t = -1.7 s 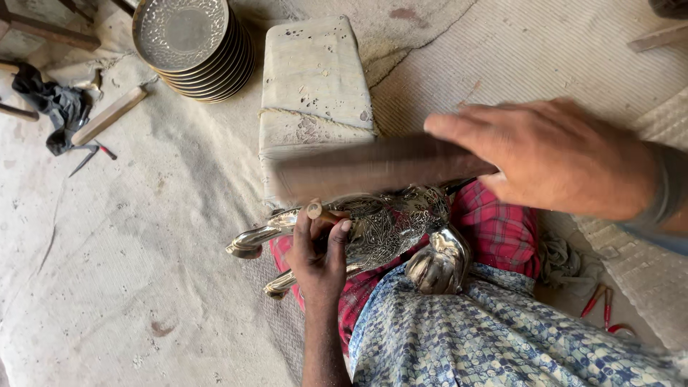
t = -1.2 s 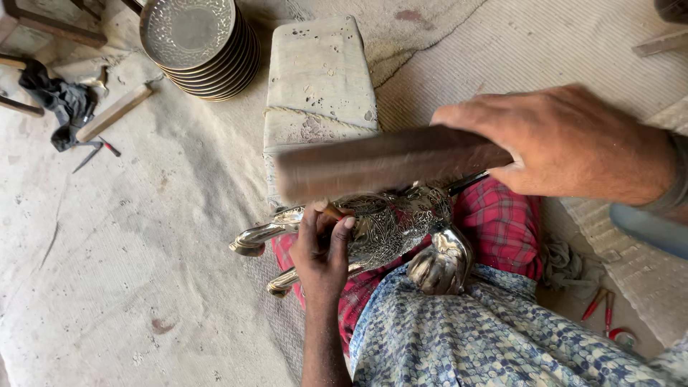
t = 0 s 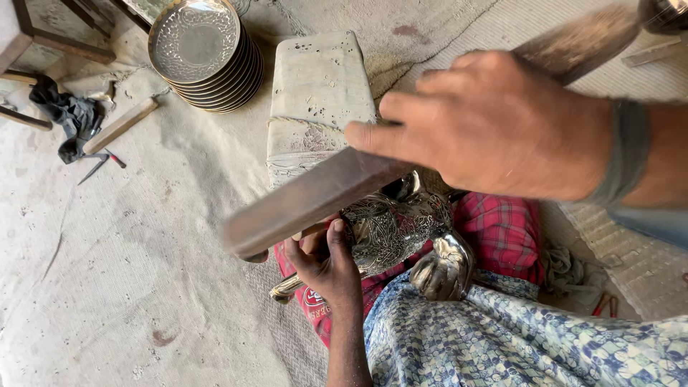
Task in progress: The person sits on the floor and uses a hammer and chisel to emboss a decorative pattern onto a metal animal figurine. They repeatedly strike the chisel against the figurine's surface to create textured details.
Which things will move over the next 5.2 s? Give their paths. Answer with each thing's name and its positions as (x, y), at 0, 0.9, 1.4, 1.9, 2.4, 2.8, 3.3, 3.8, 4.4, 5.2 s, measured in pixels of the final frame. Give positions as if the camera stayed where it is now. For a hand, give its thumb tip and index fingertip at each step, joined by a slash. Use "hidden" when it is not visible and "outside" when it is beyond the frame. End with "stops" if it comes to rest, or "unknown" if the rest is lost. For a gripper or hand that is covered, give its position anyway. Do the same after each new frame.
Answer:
wooden bar mallet: (425, 140) (458, 142) (341, 163) (396, 153) (426, 146) (470, 139) (479, 150) (450, 226) (465, 186) (464, 174)
orange-handled chisel: (314, 230) (313, 227) (313, 225) (315, 224) (316, 223) (323, 231) (321, 222) (373, 203) (380, 193) (379, 193)
left hand: (334, 227)/(286, 225) (335, 228)/(290, 219) (338, 227)/(301, 215) (338, 226)/(298, 212) (339, 227)/(302, 211) (342, 223)/(318, 213) (342, 226)/(311, 209) (376, 222)/(374, 180) (380, 212)/(382, 178) (380, 211)/(382, 174)
right hand: (418, 135)/(351, 122) (440, 147)/(384, 127) (409, 171)/(358, 133) (422, 152)/(365, 135) (447, 138)/(383, 116) (441, 134)/(387, 117) (478, 149)/(429, 124) (464, 250)/(460, 211) (489, 206)/(482, 162) (480, 189)/(469, 153)

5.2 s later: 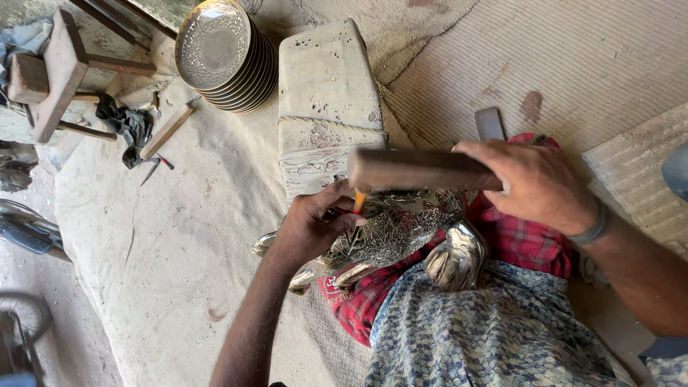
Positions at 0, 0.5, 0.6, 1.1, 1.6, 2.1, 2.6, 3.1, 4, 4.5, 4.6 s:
wooden bar mallet: (457, 173) (467, 186) (468, 177) (458, 200) (489, 197) (463, 209) (430, 168) (467, 159) (446, 227) (503, 207) (472, 221)
orange-handled chisel: (358, 204) (357, 205) (357, 204) (370, 211) (368, 214) (355, 215) (316, 224) (321, 228) (370, 206) (395, 207) (395, 212)
left hand: (360, 222)/(360, 184) (357, 221)/(362, 184) (358, 222)/(359, 183) (366, 229)/(380, 198) (361, 229)/(379, 200) (357, 224)/(369, 204) (335, 228)/(309, 211) (338, 224)/(321, 215) (370, 222)/(381, 189) (387, 224)/(404, 195) (388, 228)/(407, 198)
right hand: (478, 188)/(460, 151) (485, 200)/(474, 155) (481, 204)/(478, 157) (476, 227)/(468, 184) (485, 225)/(493, 191) (483, 232)/(480, 194) (455, 176)/(430, 145) (456, 152)/(406, 139) (466, 254)/(463, 214) (479, 242)/(489, 221) (482, 251)/(489, 216)

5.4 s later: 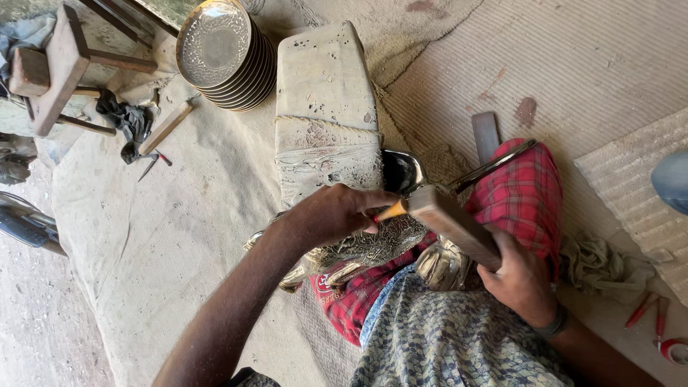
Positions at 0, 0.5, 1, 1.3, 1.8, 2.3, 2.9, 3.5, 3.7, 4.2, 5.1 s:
wooden bar mallet: (466, 234) (464, 231) (458, 220) (514, 227) (529, 233) (469, 250) (508, 220) (465, 253) (481, 217) (464, 173) (521, 122)
orange-handled chisel: (389, 212) (388, 216) (380, 217) (386, 231) (387, 233) (385, 239) (375, 236) (372, 252) (335, 215) (351, 211) (260, 223)
left hand: (378, 228)/(399, 202) (379, 231)/(400, 207) (373, 235)/(388, 206) (378, 243)/(402, 220) (378, 248)/(404, 223) (378, 251)/(402, 229) (369, 246)/(387, 226) (359, 249)/(386, 235) (345, 234)/(326, 199) (359, 231)/(343, 195) (282, 233)/(263, 218)
right hand: (480, 261)/(487, 232) (475, 260)/(479, 227) (482, 254)/(482, 211) (480, 256)/(492, 240) (488, 263)/(501, 253) (482, 274)/(489, 243) (476, 252)/(486, 235) (481, 271)/(491, 244) (478, 250)/(487, 220) (499, 207)/(489, 159) (534, 170)/(534, 128)

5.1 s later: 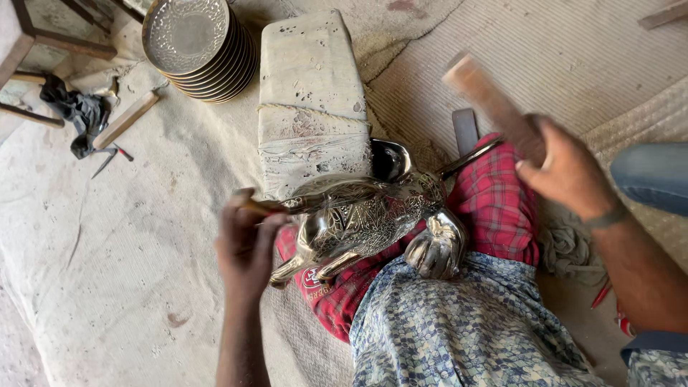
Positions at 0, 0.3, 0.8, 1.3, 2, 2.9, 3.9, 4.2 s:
wooden bar mallet: (507, 118) (509, 138) (479, 137) (448, 202) (433, 241) (535, 240) (450, 225) (499, 218)
orange-handled chisel: (258, 207) (214, 249) (213, 247) (223, 239) (226, 200) (327, 186) (358, 225) (359, 225)
metal animal figurine: (365, 217) (365, 217) (365, 217) (345, 216) (341, 219) (342, 238) stops
left hand: (282, 219)/(262, 202) (225, 256)/(208, 237) (226, 251)/(213, 240) (234, 239)/(223, 228) (235, 204)/(220, 191) (333, 208)/(328, 163) (350, 238)/(369, 216) (349, 240)/(373, 215)
right hand: (517, 164)/(518, 125) (508, 169)/(502, 137) (479, 171)/(476, 138) (442, 228)/(441, 191) (421, 269)/(431, 223) (491, 294)/(511, 277) (456, 259)/(462, 235) (464, 269)/(479, 228)

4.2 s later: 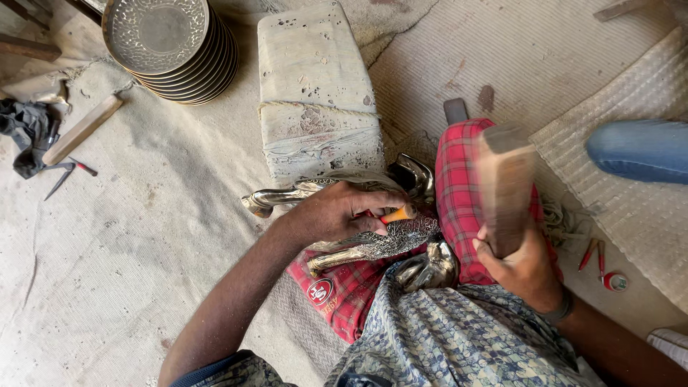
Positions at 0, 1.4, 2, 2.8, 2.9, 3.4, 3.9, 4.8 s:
wooden bar mallet: (507, 199) (468, 204) (467, 206) (483, 200) (454, 214) (469, 205) (434, 176) (395, 121)
orange-handled chisel: (393, 216) (398, 210) (396, 209) (396, 213) (392, 216) (347, 183) (314, 198) (321, 193)
left hand: (383, 232)/(408, 204) (389, 229)/(409, 197) (387, 228)/(409, 198) (381, 227)/(406, 203) (380, 228)/(406, 204) (349, 198)/(353, 179) (336, 198)/(299, 186) (337, 195)/(302, 180)
right hand: (479, 248)/(491, 209) (479, 243)/(486, 226) (476, 245)/(486, 222) (473, 245)/(485, 216) (474, 248)/(484, 215) (474, 244)/(483, 210) (463, 237)/(441, 168) (405, 125)/(309, 120)

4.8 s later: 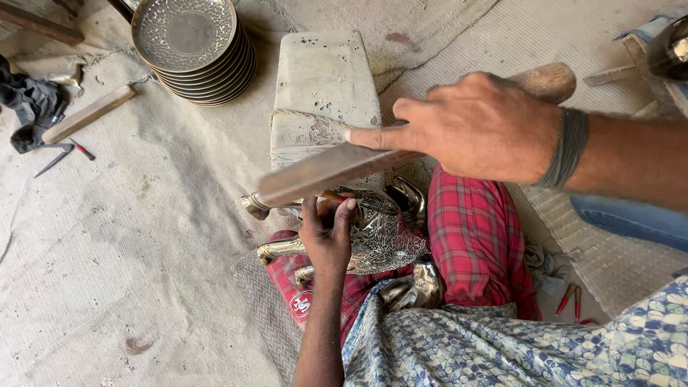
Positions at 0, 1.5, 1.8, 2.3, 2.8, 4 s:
wooden bar mallet: (419, 138) (421, 149) (400, 153) (467, 195) (463, 202) (508, 216)
orange-handled chisel: (334, 199) (343, 196) (342, 191) (381, 195) (392, 202) (392, 207)
left hand: (349, 204)/(318, 184) (357, 205)/(335, 179) (358, 205)/(339, 182) (381, 214)/(388, 175) (388, 221)/(399, 193) (381, 219)/(401, 193)
right hand: (426, 143)/(343, 125) (452, 157)/(376, 124) (465, 153)/(389, 128) (452, 237)/(464, 204) (471, 248)/(476, 214) (485, 258)/(492, 234)

